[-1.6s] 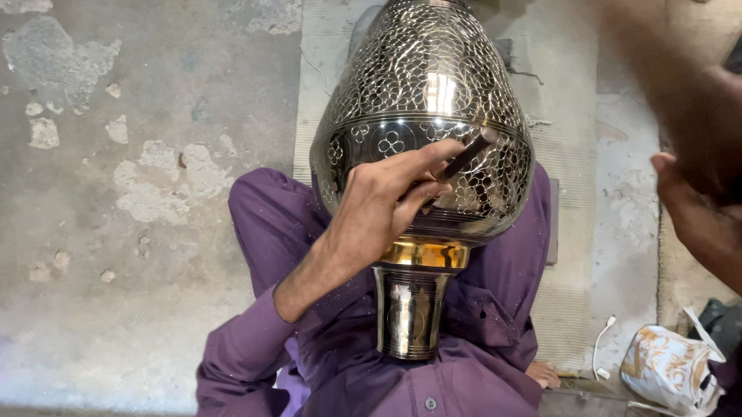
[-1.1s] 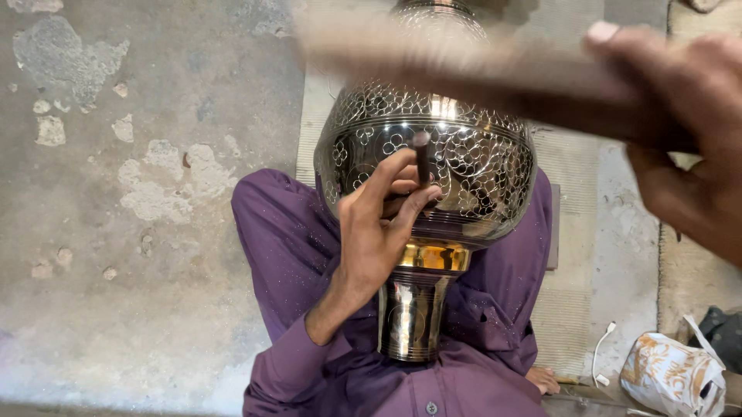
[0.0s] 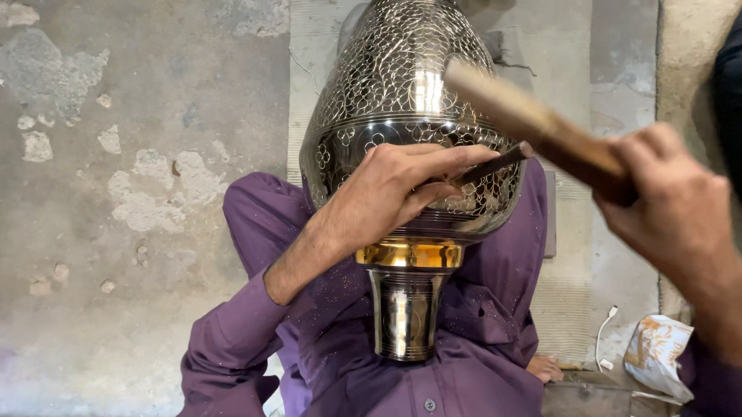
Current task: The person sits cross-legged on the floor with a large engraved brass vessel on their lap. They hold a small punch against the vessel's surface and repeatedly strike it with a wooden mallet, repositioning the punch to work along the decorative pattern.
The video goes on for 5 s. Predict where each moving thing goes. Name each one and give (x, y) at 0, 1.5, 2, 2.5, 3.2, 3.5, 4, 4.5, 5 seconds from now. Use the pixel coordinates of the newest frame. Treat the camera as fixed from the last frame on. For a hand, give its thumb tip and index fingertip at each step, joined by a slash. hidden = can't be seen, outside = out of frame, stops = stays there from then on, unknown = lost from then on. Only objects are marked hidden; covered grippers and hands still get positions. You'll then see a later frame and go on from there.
small dark metal punch: (493, 166) (503, 189) (503, 205) (421, 157) (382, 185) (392, 200) (395, 178) (458, 167) (468, 192)
wooden mallet stick: (543, 130) (687, 214) (685, 243) (651, 128) (461, 110) (384, 162) (390, 136) (501, 90) (575, 198)
left hand: (460, 198)/(493, 154) (462, 211)/(500, 179) (457, 207)/(504, 189) (420, 180)/(416, 134) (412, 190)/(372, 169) (414, 193)/(381, 177) (417, 187)/(393, 171) (436, 195)/(458, 156) (442, 212)/(484, 189)
right hand: (605, 188)/(614, 148) (605, 210)/(643, 191) (596, 222)/(619, 208) (589, 206)/(632, 175) (586, 109)/(516, 67) (513, 137)/(417, 94) (524, 117)/(435, 72) (607, 135)/(585, 62) (621, 201)/(653, 164)

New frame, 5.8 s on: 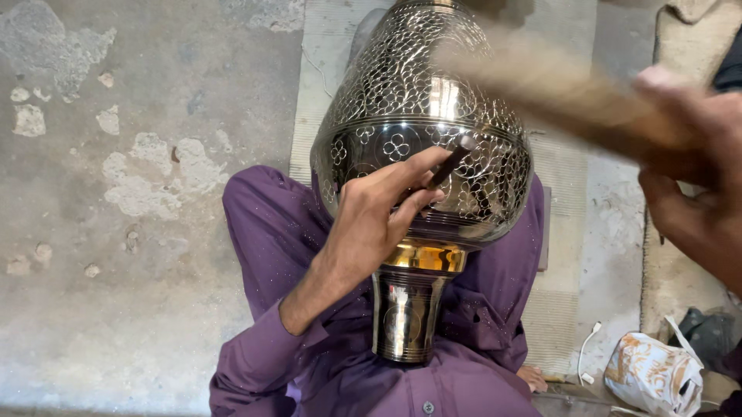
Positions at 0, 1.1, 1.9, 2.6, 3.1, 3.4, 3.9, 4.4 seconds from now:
small dark metal punch: (449, 166) (497, 197) (510, 222) (489, 223) (498, 234) (498, 244) (401, 159) (394, 167)
wooden mallet stick: (574, 107) (556, 160) (638, 239) (569, 243) (565, 244) (619, 277) (617, 127) (477, 42)
left hand: (430, 192)/(441, 149) (462, 217)/(502, 188) (469, 217)/(513, 205) (457, 210)/(511, 208) (452, 213)/(509, 216) (449, 227)/(504, 225) (419, 188)/(399, 144) (421, 189)/(390, 151)
right hand: (655, 160)/(632, 101) (608, 210)/(618, 174) (607, 238)/(631, 233) (571, 247)/(589, 239) (570, 253)/(588, 243) (577, 242)/(607, 242) (593, 233)/(643, 191) (591, 116)/(554, 30)

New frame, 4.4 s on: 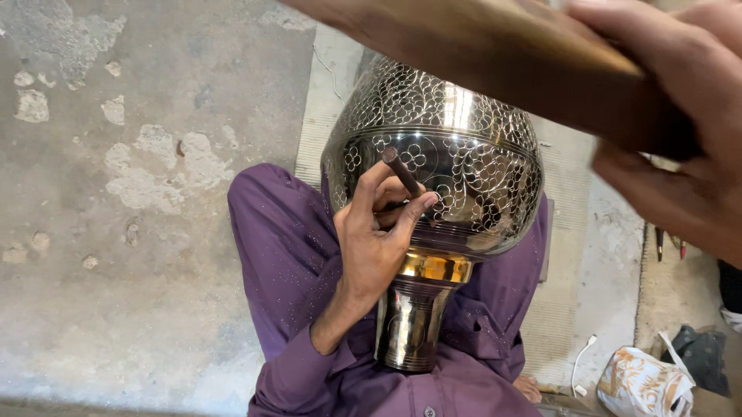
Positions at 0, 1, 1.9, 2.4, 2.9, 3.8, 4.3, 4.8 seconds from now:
small dark metal punch: (405, 175) (440, 171) (473, 206) (483, 196) (445, 180) (411, 194) (391, 204) (393, 192)
wooden mallet stick: (499, 58) (585, 91) (576, 228) (576, 170) (509, 136) (450, 133) (357, 145) (326, 202)
left hand: (430, 198)/(402, 159) (439, 204)/(437, 158) (450, 228)/(493, 204) (445, 217)/(474, 185) (434, 203)/(439, 161) (427, 206)/(412, 190) (421, 212)/(403, 200) (416, 222)/(400, 217)
right hand: (607, 137)/(577, 52) (622, 179)/(601, 119) (626, 240)/(647, 208) (640, 213)/(649, 170) (661, 178)/(621, 151) (613, 139)/(565, 53) (541, 148)/(453, 88) (515, 166)/(422, 123)

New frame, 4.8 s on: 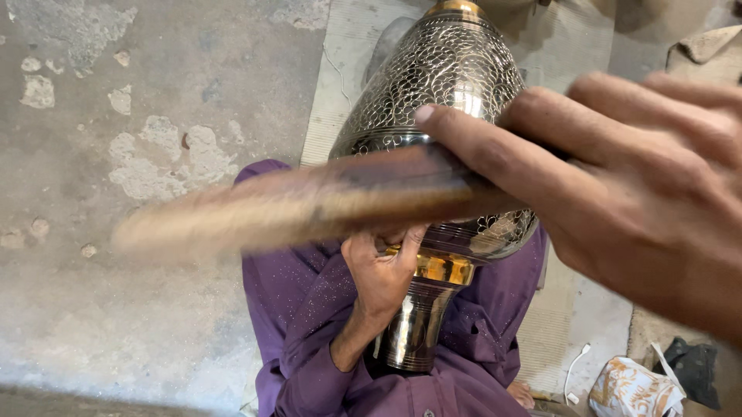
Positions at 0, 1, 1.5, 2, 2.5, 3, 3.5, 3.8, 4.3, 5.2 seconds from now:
small dark metal punch: (399, 193) (403, 168) (413, 171) (437, 170) (450, 174) (471, 186) (490, 212) (495, 224) (477, 190) (420, 177)
wooden mallet stick: (336, 199) (481, 113) (451, 115) (551, 70) (629, 92) (654, 155) (631, 182) (686, 252) (697, 179) (479, 130)
left hand: (419, 224)/(403, 218) (430, 192)/(398, 149) (432, 196)/(404, 150) (436, 198)/(433, 153) (437, 199)/(447, 157) (444, 212)/(466, 173) (451, 222)/(493, 203) (440, 216)/(490, 209) (441, 212)/(469, 177) (427, 201)/(416, 162)
right hand: (524, 171)/(435, 125) (582, 118)/(533, 76) (572, 108)/(502, 48) (649, 145)/(628, 51) (629, 165)/(620, 93) (620, 211)/(636, 147) (621, 233)/(646, 195) (621, 225)/(656, 203) (626, 214)/(657, 148) (607, 130)/(556, 74)

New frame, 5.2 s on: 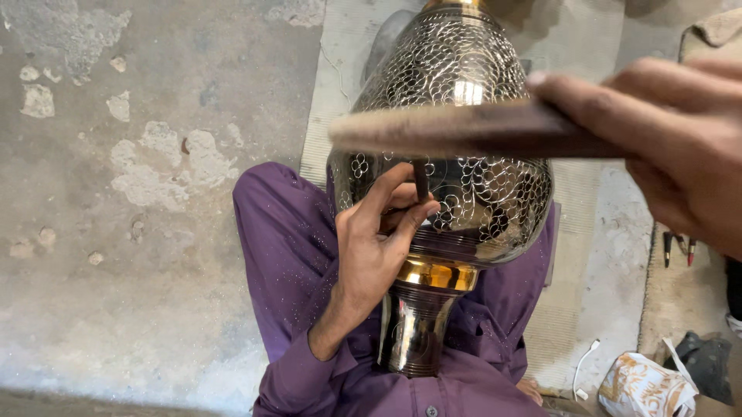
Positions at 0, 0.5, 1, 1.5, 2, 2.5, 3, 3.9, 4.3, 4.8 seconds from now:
small dark metal punch: (421, 181) (406, 191) (404, 196) (405, 164) (408, 155) (430, 153) (465, 169) (492, 213) (497, 213) (478, 180)
wooden mallet stick: (481, 131) (463, 138) (445, 147) (494, 90) (517, 35) (558, 53) (673, 102) (696, 233) (685, 219) (631, 134)
left hand: (429, 205)/(416, 165) (428, 211)/(404, 175) (429, 213)/(403, 182) (426, 188)/(407, 154) (434, 187)/(410, 145) (438, 189)/(427, 141) (444, 198)/(461, 152) (450, 220)/(498, 202) (447, 218)/(488, 201) (444, 203)/(470, 167)
right hand: (616, 129)/(561, 72) (577, 121)/(501, 76) (584, 137)/(498, 88) (638, 124)/(570, 60) (613, 100)/(549, 11) (625, 116)/(572, 21) (650, 173)/(632, 100) (622, 239)/(679, 199) (630, 228)/(680, 195) (643, 202)/(650, 172)

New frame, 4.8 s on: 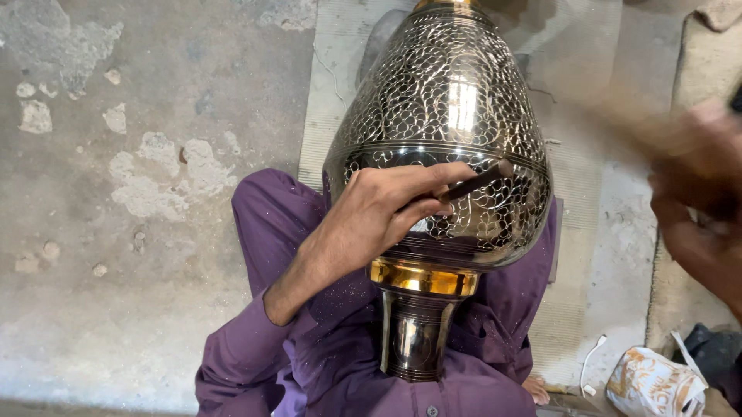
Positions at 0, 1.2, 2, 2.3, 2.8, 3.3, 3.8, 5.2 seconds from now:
small dark metal punch: (475, 183) (420, 167) (408, 185) (413, 193) (410, 147) (414, 148) (471, 162) (495, 229)
wooden mallet stick: (632, 127) (666, 33) (447, 89) (470, 108) (496, 112) (546, 17) (660, 93) (694, 272)
left hand: (442, 207)/(466, 169) (430, 201)/(416, 158) (429, 214)/(407, 176) (431, 219)/(408, 181) (434, 182)/(411, 141) (436, 186)/(415, 144) (446, 195)/(463, 147) (443, 226)/(497, 213)
right hand: (647, 197)/(652, 166) (632, 118)/(611, 65) (598, 110)/(533, 51) (618, 140)/(554, 80) (603, 107)/(548, 68) (595, 85)/outside (630, 163)/(639, 107) (628, 248)/(668, 229)

